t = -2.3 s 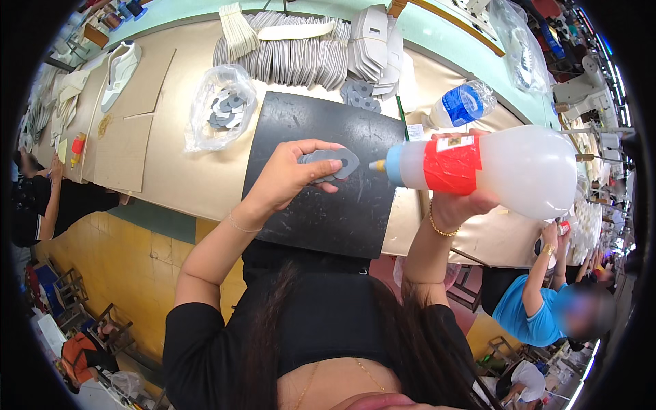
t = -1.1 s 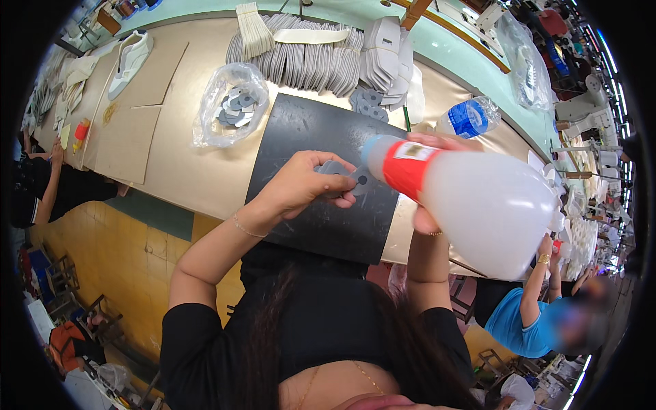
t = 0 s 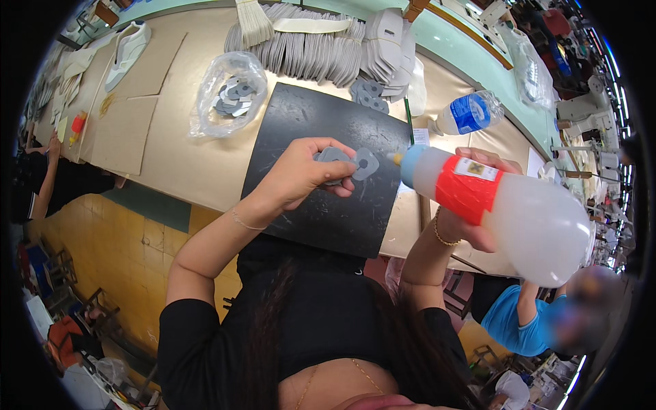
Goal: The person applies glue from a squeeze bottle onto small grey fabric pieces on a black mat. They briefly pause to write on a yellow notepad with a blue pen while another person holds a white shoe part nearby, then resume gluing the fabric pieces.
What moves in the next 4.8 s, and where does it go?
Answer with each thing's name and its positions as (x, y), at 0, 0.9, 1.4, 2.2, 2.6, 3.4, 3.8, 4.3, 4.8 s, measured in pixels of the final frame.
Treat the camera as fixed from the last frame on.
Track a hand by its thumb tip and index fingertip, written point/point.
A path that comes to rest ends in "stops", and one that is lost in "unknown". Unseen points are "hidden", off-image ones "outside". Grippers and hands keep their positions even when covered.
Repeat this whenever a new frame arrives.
glue squeeze bottle with red tape: (497, 205) (466, 209) (477, 201) (497, 217) (487, 206) (473, 196) (482, 196) (495, 190) (472, 199)
small stack of grey fabric pieces: (332, 164) (337, 163) (338, 161) (328, 121) (327, 155) (328, 168) stops
grey fabric piece with hole: (364, 164) (371, 158) (372, 158) (365, 92) stops
left hand: (353, 166)/(353, 159) (360, 162)/(359, 156) (362, 161)/(360, 156) (342, 106)/(344, 105) (342, 155)/(346, 147) (357, 175)/(346, 175) (357, 172)/(349, 177) (354, 169)/(353, 169) (353, 162)/(353, 163)
right hand: (467, 266)/(490, 156) (435, 258)/(449, 156) (435, 239)/(474, 156) (467, 239)/(504, 184) (465, 236)/(486, 165) (438, 233)/(464, 140) (445, 232)/(480, 141) (470, 237)/(499, 143) (435, 239)/(458, 137)

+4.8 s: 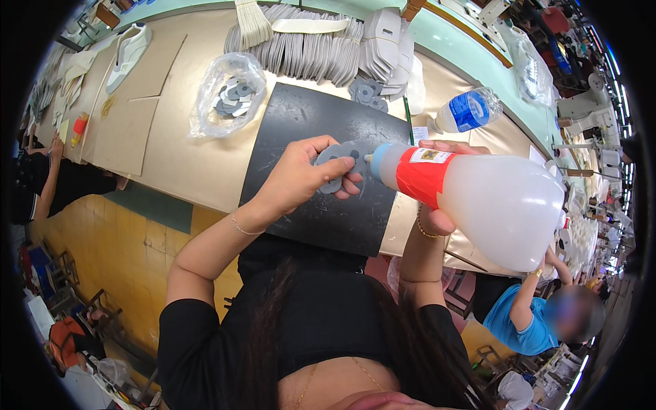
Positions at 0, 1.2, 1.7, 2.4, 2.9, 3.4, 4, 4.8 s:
glue squeeze bottle with red tape: (472, 195) (470, 215) (472, 211) (488, 209) (469, 183) (473, 202) (474, 210) (457, 207)
small stack of grey fabric pieces: (331, 165) (329, 161) (333, 159) (325, 124) (325, 159) (321, 157) (322, 159) (325, 153)
grey fabric piece with hole: (359, 155) (359, 146) (364, 147) (354, 91) stops
grey fabric piece with hole: hidden hidden hidden hidden (355, 160) (356, 156) (358, 152) (364, 149)
left hand: (352, 160)/(353, 161) (347, 147)/(349, 155) (353, 147)/(352, 156) (338, 122)/(337, 114) (352, 162)/(352, 159) (349, 153)/(347, 155) stops
right hand: (434, 235)/(457, 134) (434, 277)/(468, 161) (425, 263)/(461, 164) (454, 252)/(485, 166) (421, 221)/(468, 130) (425, 252)/(463, 152) (436, 261)/(466, 160) (414, 259)/(441, 155)

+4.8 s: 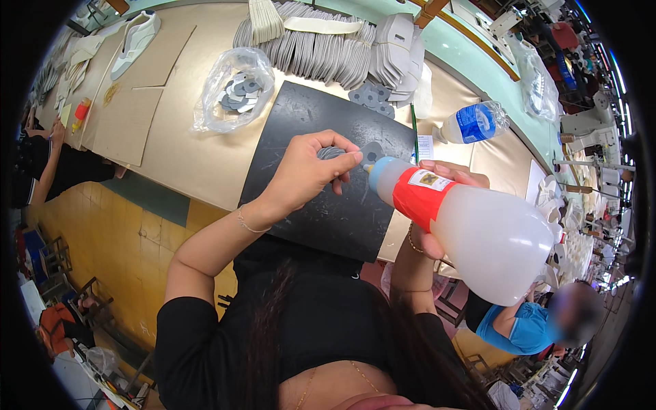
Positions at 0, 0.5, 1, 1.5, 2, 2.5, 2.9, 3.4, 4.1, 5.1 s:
glue squeeze bottle with red tape: (461, 220) (479, 225) (487, 223) (479, 202) (486, 212) (469, 213) (467, 223) (475, 219) (485, 231) (480, 210)
small stack of grey fabric pieces: (331, 157) (336, 116) (334, 129) (334, 160) (330, 161) (331, 161) (330, 158) (332, 160) (337, 118) (339, 168)
grey fabric piece with hole: (371, 156) (369, 109) (372, 97) (372, 97) (372, 97) (372, 97) (372, 97) (372, 97) hidden hidden
grey fabric piece with hole: hidden hidden hidden (363, 161) (359, 159) (365, 158) (367, 155) (373, 154) (366, 107) (363, 97)
left hand: (359, 155)/(357, 159) (361, 116)/(359, 119) (341, 112)/(348, 112) (356, 161)/(354, 154) (354, 160)/(346, 157) (358, 159)/(350, 155) (357, 154)/(349, 155) (359, 153)/(356, 156) (354, 106)/(353, 112) (365, 177)/(362, 169)
right hand: (416, 270)/(448, 167) (441, 277)/(473, 186) (448, 268)/(479, 182) (445, 247)/(473, 149) (446, 260)/(486, 163) (420, 251)/(463, 161) (425, 270)/(456, 169) (437, 270)/(467, 168) (456, 281)/(479, 190) (429, 252)/(477, 157)

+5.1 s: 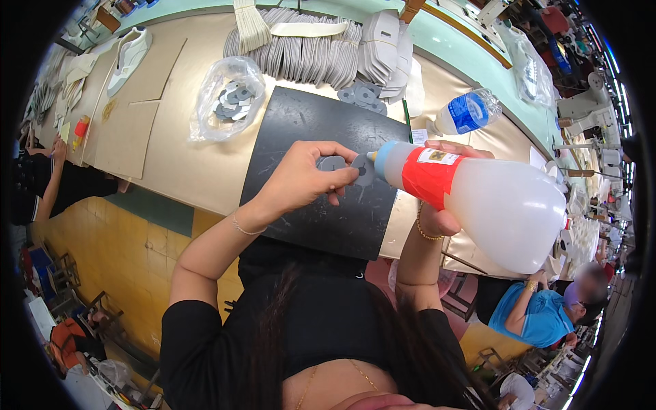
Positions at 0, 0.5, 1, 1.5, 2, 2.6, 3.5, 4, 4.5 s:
glue squeeze bottle with red tape: (474, 197) (481, 208) (480, 207) (468, 202) (458, 212) (482, 220) (469, 201) (478, 206) (483, 219)
small stack of grey fabric pieces: (331, 167) (329, 167) (326, 163) (327, 164) (329, 161) (329, 104) (326, 161) (323, 166) (321, 165)
grey fabric piece with hole: (361, 170) (359, 164) (359, 160) (361, 157) (365, 157) (352, 97) stops
left hand: (357, 174)/(355, 167) (353, 164)/(351, 165) (351, 159)/(349, 159) (353, 159)/(350, 159) (355, 157)/(355, 165) (342, 97)/(340, 100) (355, 165)/(350, 160) (348, 158)/(349, 157) (350, 156)/(349, 151)
right hand: (423, 243)/(467, 144) (442, 256)/(476, 159) (450, 253)/(472, 154) (439, 249)/(454, 152) (412, 265)/(443, 158) (449, 272)/(481, 179) (441, 262)/(456, 141) (456, 268)/(473, 155) (448, 275)/(482, 165)

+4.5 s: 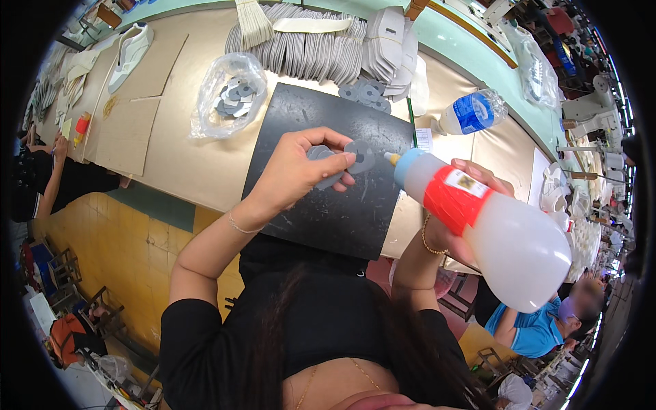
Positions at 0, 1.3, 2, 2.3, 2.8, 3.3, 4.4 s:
glue squeeze bottle with red tape: (487, 223) (478, 236) (480, 236) (483, 225) (475, 218) (471, 221) (476, 233)
small stack of grey fabric pieces: (323, 164) (324, 156) (303, 96) (321, 137) (324, 162) (327, 164) (325, 157)
grey fabric piece with hole: (359, 157) (369, 151) (330, 89) stops
left hand: (353, 156)/(352, 150) (353, 147)/(354, 149) (316, 81)/(314, 80) (334, 128)/(341, 117) (353, 161)/(348, 158) (358, 171)/(355, 170) (348, 149)/(350, 153)
right hand: (450, 280)/(487, 168) (436, 289)/(473, 189) (445, 290)/(474, 187) (452, 292)/(481, 175) (440, 280)/(475, 164) (430, 285)/(475, 164) (434, 294)/(479, 182)

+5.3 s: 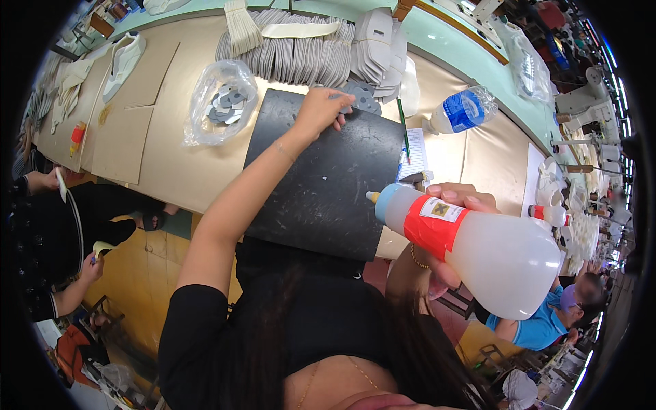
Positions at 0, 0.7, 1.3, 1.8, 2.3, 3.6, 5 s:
glue squeeze bottle with red tape: (469, 242) (458, 203) (462, 199) (469, 193) (472, 179) (427, 186) (409, 191)
small stack of grey fabric pieces: (338, 102) (314, 155) (338, 183) (339, 200) (328, 201) (301, 209) (316, 234)
grey fabric piece with hole: (356, 100) (338, 95) stops
left hand: (353, 98)/(352, 102) (336, 159)/(336, 155) (360, 188)/(361, 182) (355, 207)/(356, 200) (345, 206)/(346, 200) (312, 213)/(316, 203) (322, 234)/(324, 230)
right hand: (440, 307)/(473, 196) (431, 257)/(453, 148) (428, 228)/(467, 153) (474, 222)/(472, 155) (462, 203)/(490, 149) (417, 178)/(450, 163) (401, 177)/(419, 158)

